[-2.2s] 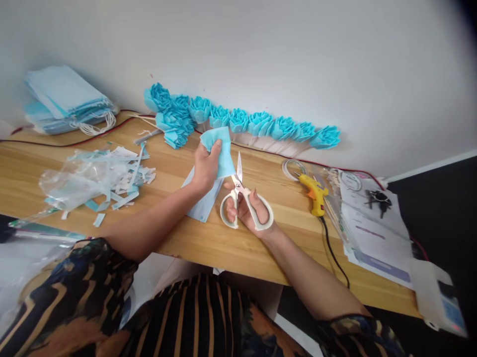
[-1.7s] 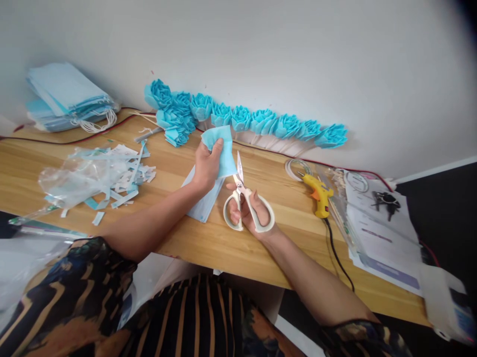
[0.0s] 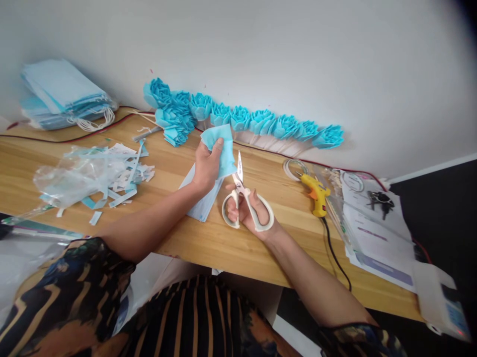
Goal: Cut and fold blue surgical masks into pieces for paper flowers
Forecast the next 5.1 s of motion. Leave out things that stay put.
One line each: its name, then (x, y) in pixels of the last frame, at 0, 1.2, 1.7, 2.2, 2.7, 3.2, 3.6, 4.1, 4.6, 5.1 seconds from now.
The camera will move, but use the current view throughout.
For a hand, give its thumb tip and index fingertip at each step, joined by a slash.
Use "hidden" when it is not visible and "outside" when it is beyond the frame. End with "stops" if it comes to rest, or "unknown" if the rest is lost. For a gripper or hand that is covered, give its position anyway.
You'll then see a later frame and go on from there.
left hand: (222, 136)/(221, 138) (219, 133)/(217, 136) (225, 137)/(223, 139) (230, 142)/(229, 145) (228, 142)/(228, 142) (229, 141)/(228, 142) (228, 140)/(226, 143) (233, 141)/(228, 147) (237, 143)/(228, 150) (230, 138)/(224, 144)

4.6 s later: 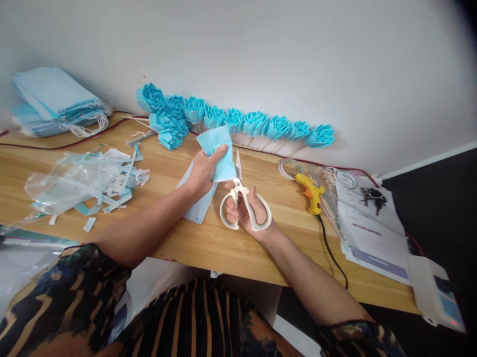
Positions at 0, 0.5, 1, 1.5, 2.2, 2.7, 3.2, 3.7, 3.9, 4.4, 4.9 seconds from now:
blue mask piece: (219, 152) (214, 148) (222, 154) (224, 157) (224, 157) (224, 157) (223, 156) (222, 155) (220, 155) (222, 156) (227, 160)
left hand: (230, 144)/(221, 152) (223, 140)/(218, 146) (232, 148)/(225, 154) (237, 152)/(228, 160) (235, 149)/(227, 157) (234, 149)/(229, 156) (232, 145)/(227, 155) (228, 143)/(223, 151) (227, 142)/(222, 150) (229, 143)/(225, 151) (234, 150)/(229, 158)
right hand: (252, 186)/(228, 189) (252, 186)/(227, 188) (253, 185)/(230, 188) (255, 184)/(232, 189) (258, 183)/(231, 186) (256, 184)/(232, 186) (253, 186)/(230, 186) (254, 184)/(235, 195) (252, 184)/(236, 191) stops

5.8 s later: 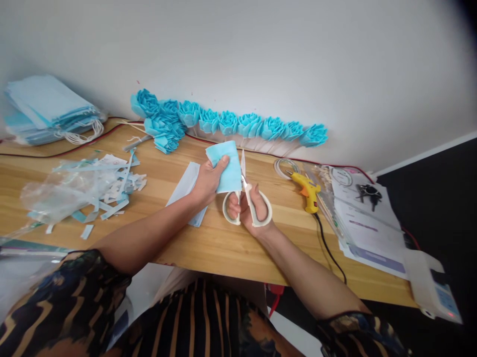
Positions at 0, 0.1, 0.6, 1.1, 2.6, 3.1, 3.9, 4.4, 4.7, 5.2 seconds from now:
right hand: (255, 182)/(236, 185) (255, 182)/(235, 185) (254, 184)/(235, 183) (247, 187)/(234, 181) (249, 184)/(236, 197) (255, 182)/(238, 191) (255, 184)/(240, 186) (254, 184)/(241, 193) (255, 184)/(237, 186) (256, 183)/(238, 188)

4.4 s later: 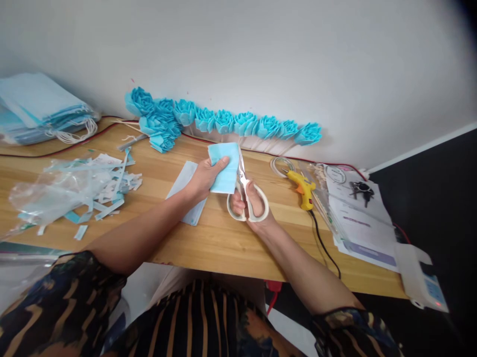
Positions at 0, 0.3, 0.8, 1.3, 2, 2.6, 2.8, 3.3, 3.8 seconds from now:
blue mask piece: (224, 167) (223, 165) (224, 166) (220, 164) (217, 160) (217, 160) (221, 164) stops
left hand: (234, 157)/(229, 164) (231, 155)/(227, 162) (232, 155)/(228, 163) (228, 152)/(226, 159) (223, 149)/(221, 154) (223, 148)/(221, 155) (229, 153)/(225, 160) (229, 154)/(226, 161) (232, 157)/(227, 162)
right hand: (250, 181)/(238, 190) (251, 181)/(234, 184) (252, 180)/(234, 186) (249, 181)/(231, 178) (247, 182)/(234, 189) (246, 182)/(233, 187) (248, 181)/(232, 180) stops

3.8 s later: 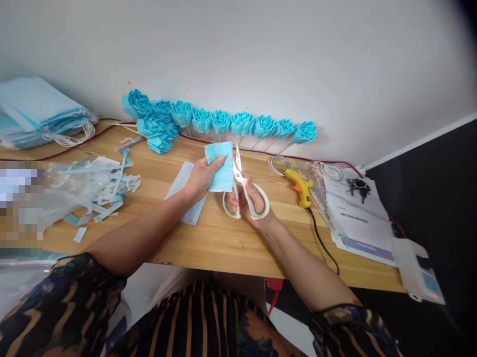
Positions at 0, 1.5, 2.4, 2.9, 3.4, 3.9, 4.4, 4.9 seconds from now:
white-handled scissors: (241, 182) (248, 181) (248, 182) (248, 183) (248, 182) (252, 180) (251, 181) (265, 169)
blue mask piece: (221, 166) (227, 171) (227, 171) (227, 172) (227, 171) (230, 177) (230, 176) (224, 170)
left hand: (229, 156)/(225, 162) (234, 162)/(230, 168) (235, 162)/(232, 166) (234, 162)/(231, 165) (235, 161)/(231, 164) (240, 168)/(237, 173) (237, 167)/(234, 172) (232, 160)/(228, 164)
right hand: (248, 178)/(232, 178) (256, 172)/(234, 186) (259, 175)/(239, 182) (258, 177)/(239, 180) (259, 178)/(240, 182) (263, 168)/(241, 186) (263, 169)/(243, 184) (257, 168)/(251, 162)

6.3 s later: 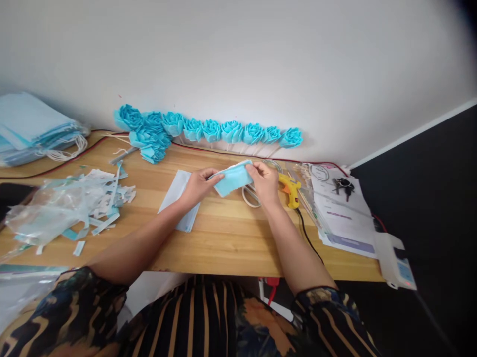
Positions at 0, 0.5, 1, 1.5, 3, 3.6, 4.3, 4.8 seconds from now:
blue mask piece: (233, 178) (235, 176) (233, 177) (263, 164) (211, 174) (219, 186) (223, 183) (225, 184)
whitish mask piece: hidden hidden hidden (213, 176) (191, 169) stops
left hand: (227, 175)/(223, 180) (222, 170)/(219, 176) (221, 167)/(212, 178) (208, 157)/(204, 168) (212, 167)/(212, 169) (223, 185)/(226, 167) (225, 182)/(225, 179) (225, 183)/(221, 187)
right hand: (247, 164)/(245, 169) (251, 164)/(249, 170) (257, 162)/(257, 177) (272, 159)/(270, 169) (217, 190)/(207, 190) (223, 181)/(220, 181) (227, 178)/(226, 172) (226, 179)/(224, 174)

